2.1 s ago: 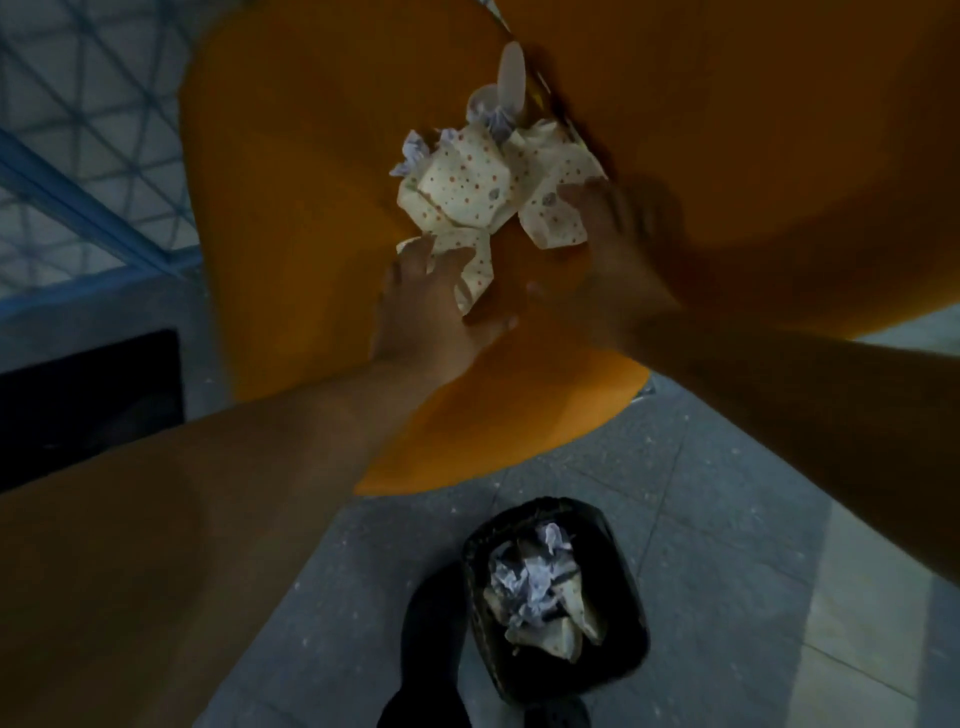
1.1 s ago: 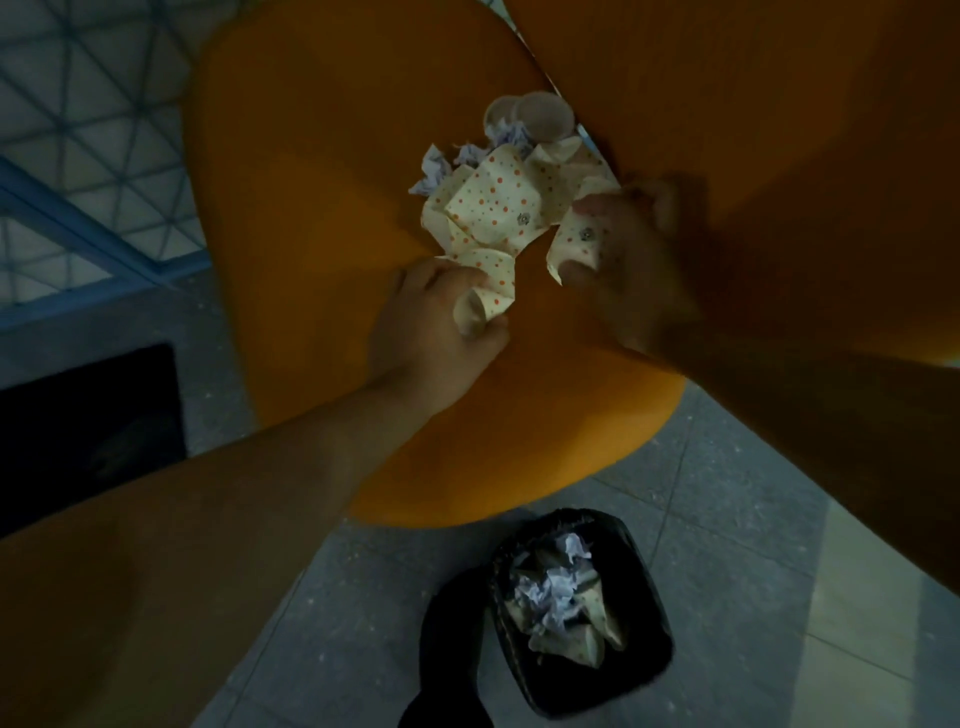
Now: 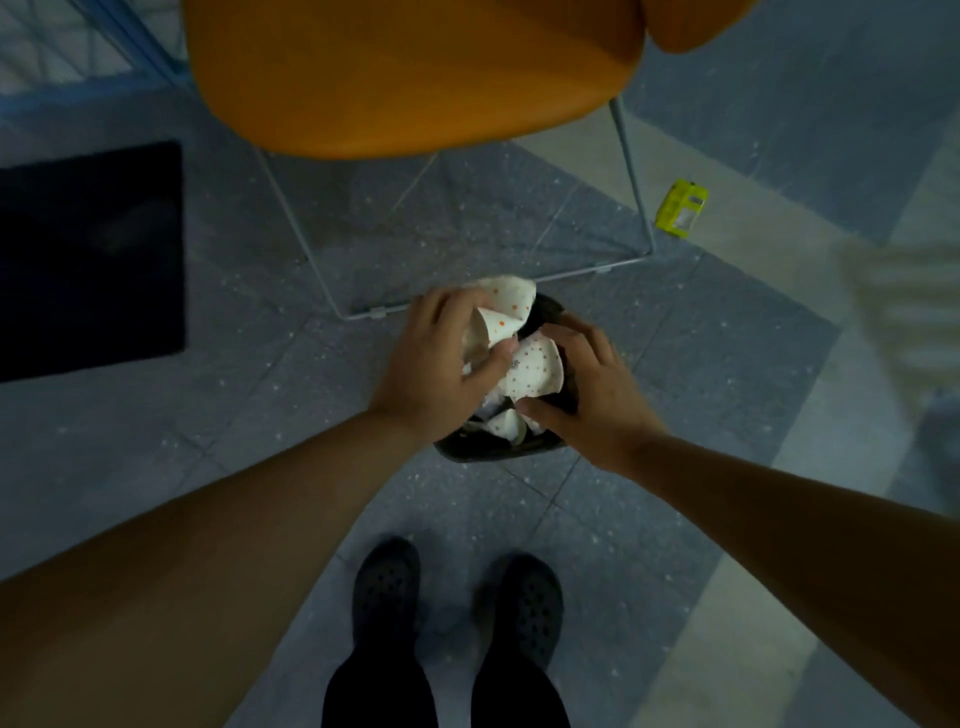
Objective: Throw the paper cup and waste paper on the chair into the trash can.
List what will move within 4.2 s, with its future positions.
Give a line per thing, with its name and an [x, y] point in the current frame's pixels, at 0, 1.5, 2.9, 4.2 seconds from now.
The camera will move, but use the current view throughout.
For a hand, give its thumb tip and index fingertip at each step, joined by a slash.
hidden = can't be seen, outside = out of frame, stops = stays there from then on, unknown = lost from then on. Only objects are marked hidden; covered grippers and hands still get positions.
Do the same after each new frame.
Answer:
crushed polka-dot paper cup: [498, 308] [465, 413] [465, 413] hidden
crushed polka-dot paper cup: outside outside outside [468, 384]
crushed polka-dot paper cup: outside outside [480, 110] [525, 393]
left hand: [513, 346]/[490, 307] outside outside [492, 233]/[493, 181]
right hand: [518, 400]/[543, 323] outside [483, 122]/[501, 19] [517, 272]/[524, 201]

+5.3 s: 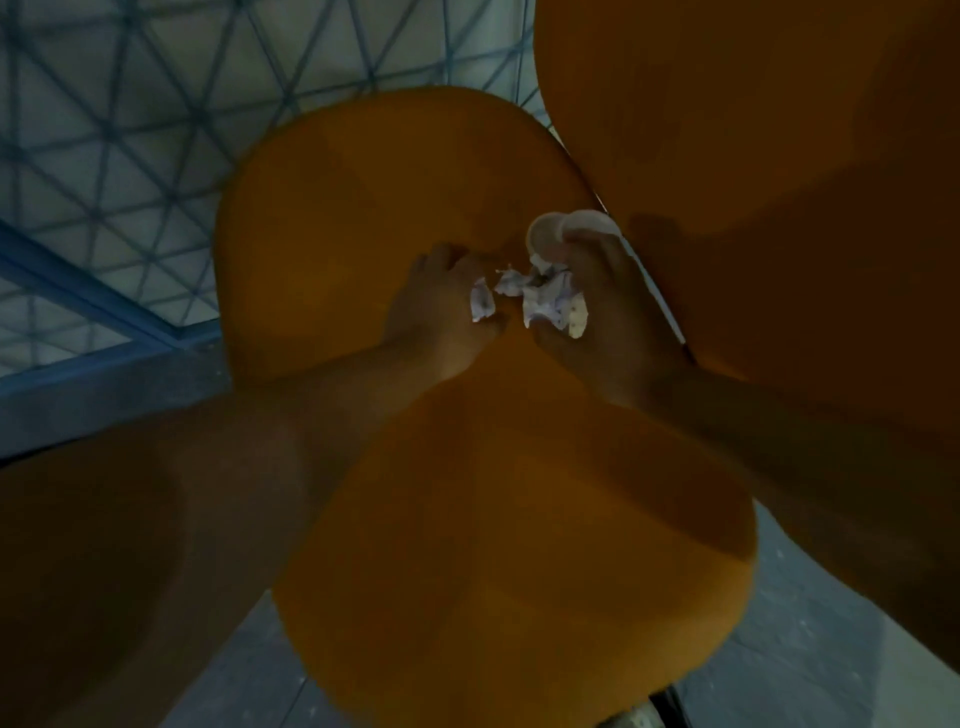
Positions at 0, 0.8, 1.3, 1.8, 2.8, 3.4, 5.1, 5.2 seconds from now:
crumpled paper scrap: [482, 300] [452, 267] [516, 506] outside hidden hidden hidden hidden
large crumpled paper wad: [549, 297] [537, 250] [639, 517] outside outside outside stops
small crumpled paper scrap: [511, 282] [511, 282] [511, 282] [511, 282] [511, 282] [511, 282] [482, 248] [490, 250]
pair of translucent plastic lids: [567, 234] [567, 234] [567, 234] [567, 234] [567, 234] [567, 234] hidden [566, 200]
left hand: [504, 320]/[493, 274] [470, 269]/[455, 248] [562, 510]/[528, 473] outside outside [689, 695]/[683, 628] [494, 255]/[492, 244] [502, 254]/[496, 240]
right hand: [535, 325]/[548, 257] [509, 258]/[516, 203] [644, 605]/[648, 498] outside outside outside/[713, 681] unknown

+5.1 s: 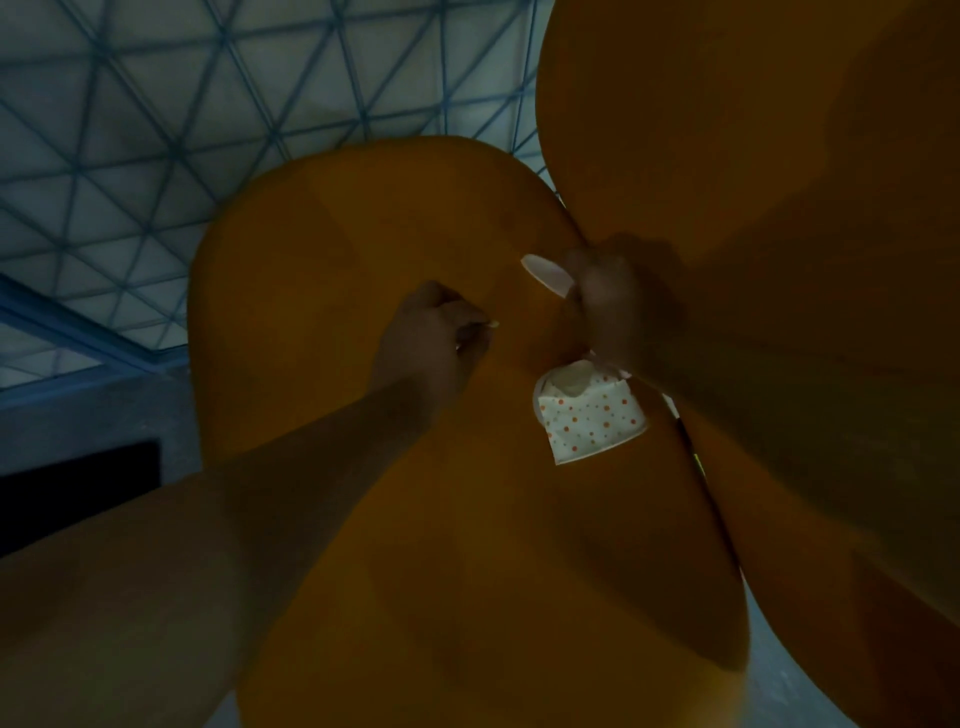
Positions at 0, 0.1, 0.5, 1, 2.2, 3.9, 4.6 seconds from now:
crushed polka-dot paper cup: [591, 413] [591, 413] [591, 413] [591, 413] [591, 413] [481, 408] outside
small crumpled paper scrap: [471, 335] [477, 338] [579, 621] outside outside stops
crumpled white paper ball: hidden hidden hidden [660, 459] [660, 459] [618, 364] outside
pair of translucent plastic lids: hidden [561, 275] [712, 574] outside outside stops
left hand: [484, 332]/[482, 318] [493, 337]/[487, 318] [652, 655]/[614, 594] outside outside [508, 470]/[453, 381] outside

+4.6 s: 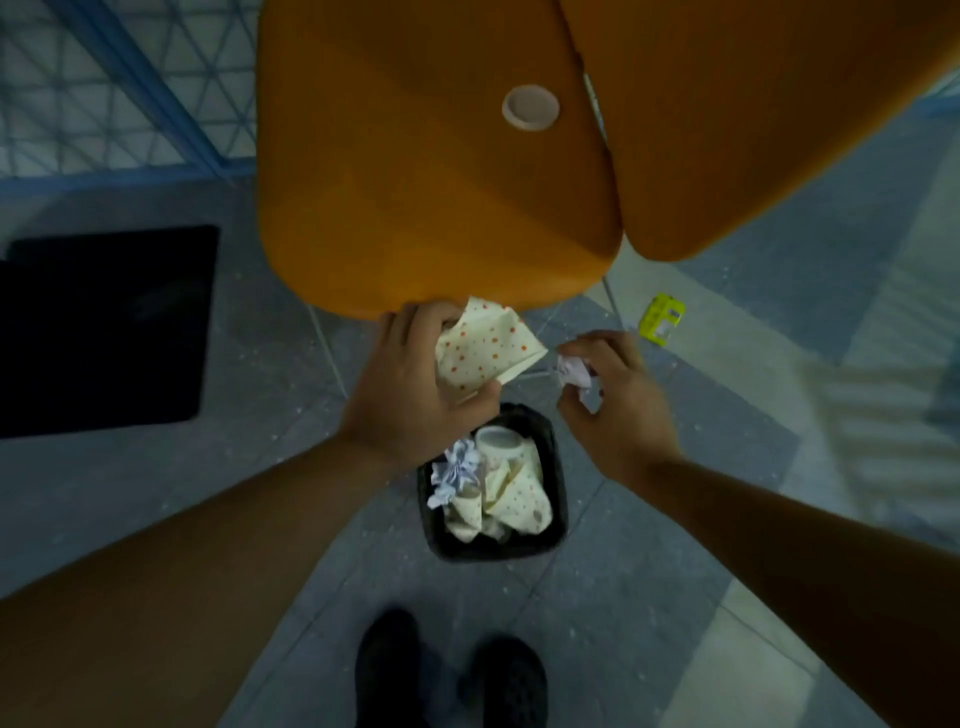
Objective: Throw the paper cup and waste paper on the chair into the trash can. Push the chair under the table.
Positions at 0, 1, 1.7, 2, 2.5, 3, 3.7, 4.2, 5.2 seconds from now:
crushed polka-dot paper cup: [486, 348] [485, 478] stops
crumpled white paper ball: [574, 375] [498, 527] stops
round translucent plastic lid: [531, 108] [531, 108] [531, 108] [531, 108] [534, 96] [502, 96] [513, 390] [498, 421] [409, 594]
left hand: [499, 380]/[464, 317] [464, 474]/[456, 427] [465, 171]/[453, 111] [479, 129]/[473, 63] [543, 121]/[533, 64] [516, 139]/[498, 53] [456, 383]/[450, 349] [447, 449]/[439, 423] [380, 190]/[345, 55]
right hand: [570, 390]/[562, 354] [510, 521]/[508, 481] [517, 203]/[523, 157] [523, 145]/[542, 99] [546, 94]/[568, 59] [533, 85]/[556, 59] [531, 384]/[524, 350] [499, 449]/[481, 434] [433, 150]/[451, 99]

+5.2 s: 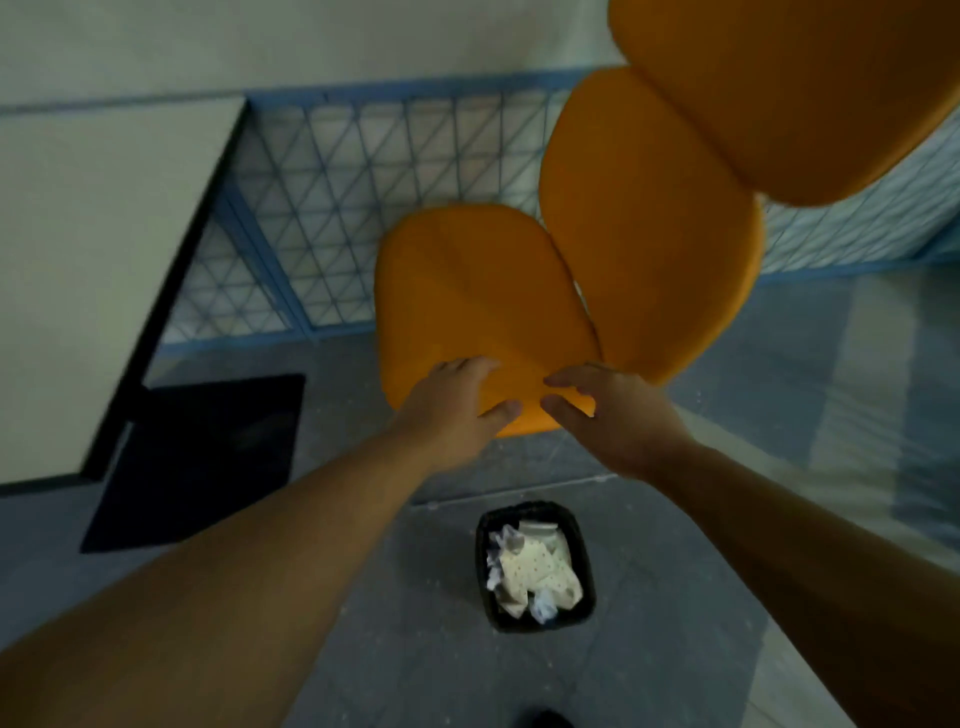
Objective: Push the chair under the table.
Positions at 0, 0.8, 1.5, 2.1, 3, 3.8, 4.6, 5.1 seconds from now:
orange padded chair: [593, 278] [593, 278] [593, 278] [593, 278] [593, 278] [563, 233] [487, 242] [431, 249]
left hand: [522, 398]/[500, 352] outside outside outside outside outside [701, 2]/outside [606, 6]/[567, 6]
right hand: [544, 392]/[541, 372] outside outside outside outside outside outside outside

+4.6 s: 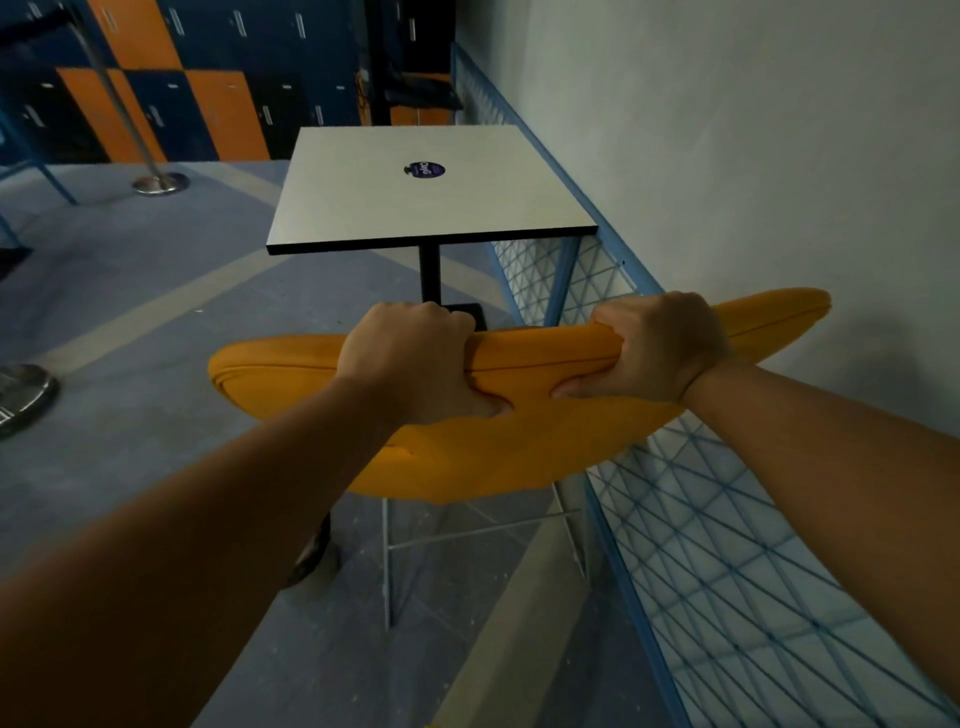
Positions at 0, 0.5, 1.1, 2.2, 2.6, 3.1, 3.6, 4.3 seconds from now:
orange padded chair: [518, 420] [504, 374] [518, 335] [496, 343] [480, 350] [465, 311] [461, 274] [460, 275]
left hand: [512, 403]/[456, 352] [491, 318]/[446, 280] [514, 261]/[478, 227] [485, 279]/[444, 253] [466, 292]/[423, 261] [447, 240]/[407, 217] [438, 193]/[404, 174] [436, 194]/[409, 179]
right hand: [562, 385]/[606, 343] [533, 302]/[571, 275] [547, 246]/[576, 225] [526, 259]/[562, 240] [511, 274]/[547, 251] [480, 226]/[516, 208] [462, 183]/[495, 165] [461, 168]/[495, 163]

